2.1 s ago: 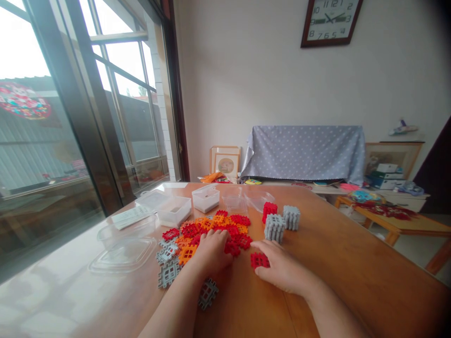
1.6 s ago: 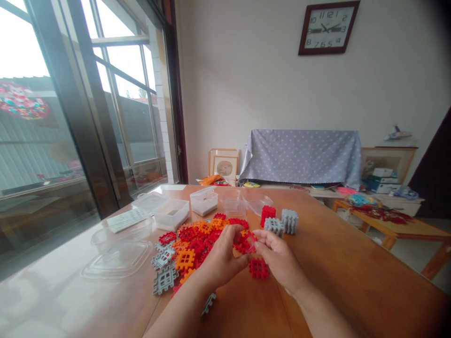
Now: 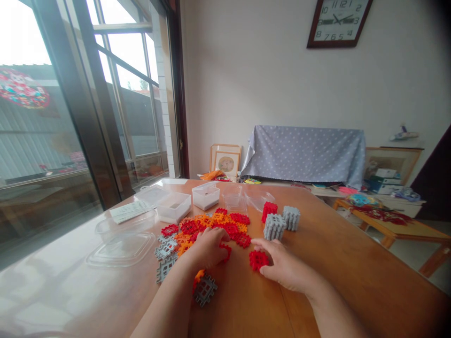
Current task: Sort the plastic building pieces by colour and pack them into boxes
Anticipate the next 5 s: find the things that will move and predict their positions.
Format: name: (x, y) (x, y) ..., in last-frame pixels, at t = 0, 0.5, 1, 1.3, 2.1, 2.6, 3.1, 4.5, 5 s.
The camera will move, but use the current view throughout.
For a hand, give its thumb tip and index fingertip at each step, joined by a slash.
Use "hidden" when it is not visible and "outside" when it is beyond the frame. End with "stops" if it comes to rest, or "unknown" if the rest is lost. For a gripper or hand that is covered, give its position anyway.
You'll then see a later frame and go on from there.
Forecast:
red plastic lattice piece: (225, 251) (224, 250) (241, 240) (245, 231) (256, 234) (258, 257) (257, 257) hidden hidden
red plastic lattice piece: hidden hidden hidden hidden hidden (243, 240) (243, 239) (239, 231) (239, 234)
left hand: (224, 253)/(228, 245) (223, 266)/(229, 250) (237, 232)/(237, 224) (240, 227)/(243, 226) (249, 240)/(247, 239) (233, 244)/(239, 242) (239, 248)/(245, 247) (235, 226)/(234, 233) (236, 226)/(234, 234)
right hand: (266, 269)/(251, 243) (262, 252)/(253, 236) (254, 245)/(251, 232) (249, 244)/(249, 228) (257, 242)/(256, 221) (265, 266)/(255, 246) (263, 267)/(253, 251) (262, 255)/(254, 240) (265, 266)/(254, 244)

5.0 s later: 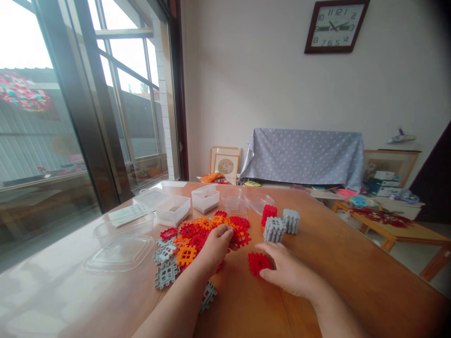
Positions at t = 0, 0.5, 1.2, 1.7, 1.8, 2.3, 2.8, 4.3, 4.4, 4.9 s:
red plastic lattice piece: (239, 238) (237, 237) (236, 237) (236, 237) (236, 237) (236, 237) (248, 246) (258, 261) (258, 261) hidden
left hand: (236, 230)/(234, 238) (234, 229)/(233, 237) (233, 229)/(232, 237) (233, 229)/(232, 237) (233, 229)/(232, 236) (233, 229)/(232, 236) (247, 234)/(244, 245) (237, 229)/(233, 233) (234, 227)/(231, 232) (211, 215)/(211, 218)
right hand: (266, 271)/(255, 249) (262, 263)/(257, 245) (261, 264)/(254, 251) (262, 266)/(255, 251) (263, 266)/(254, 248) (264, 276)/(254, 257) (256, 245)/(252, 233) (267, 271)/(256, 247) (266, 271)/(255, 247) (245, 262)/(238, 253)

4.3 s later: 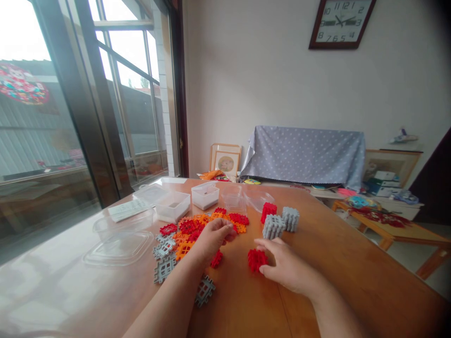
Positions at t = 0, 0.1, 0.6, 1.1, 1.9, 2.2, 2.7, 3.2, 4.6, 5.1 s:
red plastic lattice piece: hidden hidden (209, 257) (207, 254) (235, 233) (241, 247) (257, 256) (256, 258) hidden hidden
left hand: (236, 225)/(233, 230) (234, 224)/(230, 228) (211, 211)/(210, 214) (210, 213)/(210, 216) (230, 225)/(228, 230) (239, 235)/(235, 239) (237, 229)/(235, 235) (236, 228)/(234, 233) (204, 211)/(206, 216) (205, 211)/(208, 216)
right hand: (265, 267)/(255, 243) (265, 268)/(255, 244) (244, 258)/(237, 249) (218, 257)/(214, 257) (244, 241)/(250, 218) (247, 257)/(235, 231) (259, 269)/(254, 248) (259, 271)/(254, 245) (233, 218)/(230, 214) (237, 222)/(239, 226)

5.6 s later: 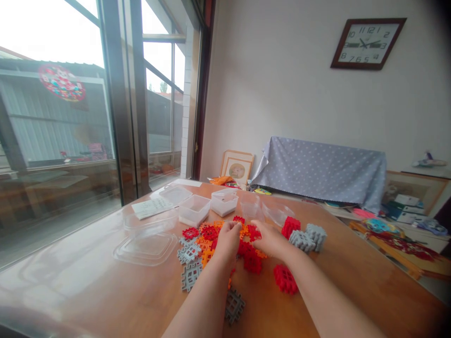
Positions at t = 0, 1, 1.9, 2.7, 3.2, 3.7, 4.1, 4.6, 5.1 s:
red plastic lattice piece: (254, 232) (275, 245) hidden hidden hidden hidden hidden hidden hidden
red plastic lattice piece: (253, 263) (253, 263) (253, 263) (268, 243) (264, 236) (279, 248) (288, 271) (287, 272) hidden
left hand: (243, 223)/(241, 226) (262, 234)/(257, 237) (252, 227)/(247, 231) (266, 234)/(263, 239) (265, 239)/(258, 239) (268, 238)/(263, 241) (264, 235)/(259, 239) (265, 236)/(258, 239) (251, 225)/(246, 228)
right hand: (254, 244)/(250, 228) (278, 255)/(272, 233) (268, 260)/(265, 251) (266, 244)/(264, 240) (268, 243)/(267, 226) (282, 256)/(278, 238) (296, 282)/(287, 261) (298, 291)/(283, 256) (284, 265)/(278, 245)

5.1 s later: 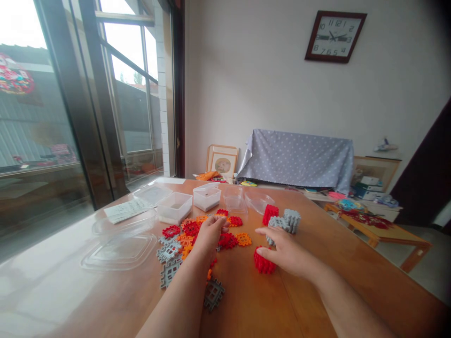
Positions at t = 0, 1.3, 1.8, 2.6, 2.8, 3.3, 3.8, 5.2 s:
red plastic lattice piece: (228, 239) (238, 224) (238, 224) (264, 255) (265, 255) (264, 256) hidden hidden
red plastic lattice piece: hidden hidden hidden (231, 246) (231, 246) (231, 246) (229, 244) (264, 253)
left hand: (229, 217)/(225, 221) (236, 230)/(239, 219) (241, 227)/(239, 227) (237, 218)/(236, 223) (235, 218)/(233, 222) (231, 216)/(229, 221) (224, 214)/(222, 219) (241, 225)/(238, 229)
right hand: (260, 250)/(256, 233) (244, 222)/(241, 227) (244, 234)/(243, 212) (270, 265)/(263, 236) (270, 264)/(265, 236) (269, 259)/(264, 235) (234, 254)/(234, 249) (270, 260)/(265, 238)

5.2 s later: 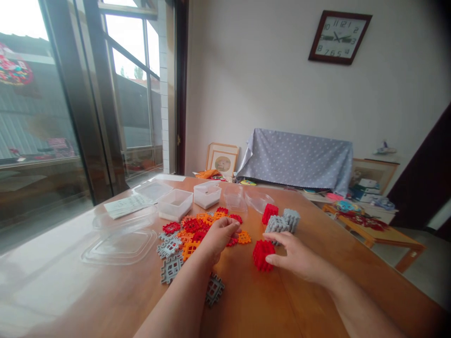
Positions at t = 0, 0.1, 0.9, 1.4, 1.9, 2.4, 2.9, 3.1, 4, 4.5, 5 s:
red plastic lattice piece: hidden hidden (232, 237) (232, 237) (234, 235) (243, 222) (255, 229) (264, 236) (268, 237) (271, 238) (267, 250)
left hand: (243, 223)/(239, 227) (246, 229)/(241, 229) (255, 261)/(254, 248) (231, 235)/(232, 230) (231, 238)/(230, 241) (238, 218)/(236, 227) (252, 231)/(248, 223) (260, 237)/(256, 233) (264, 240)/(261, 237) (257, 239)/(255, 234) (255, 247)/(254, 240)
right hand: (269, 258)/(265, 236) (272, 253)/(268, 236) (275, 259)/(282, 267) (279, 258)/(279, 264) (277, 257)/(275, 262) (279, 254)/(280, 261) (283, 240)/(276, 236) (282, 240)/(275, 229) (279, 247)/(276, 227) (275, 249)/(274, 232) (275, 253)/(271, 238)

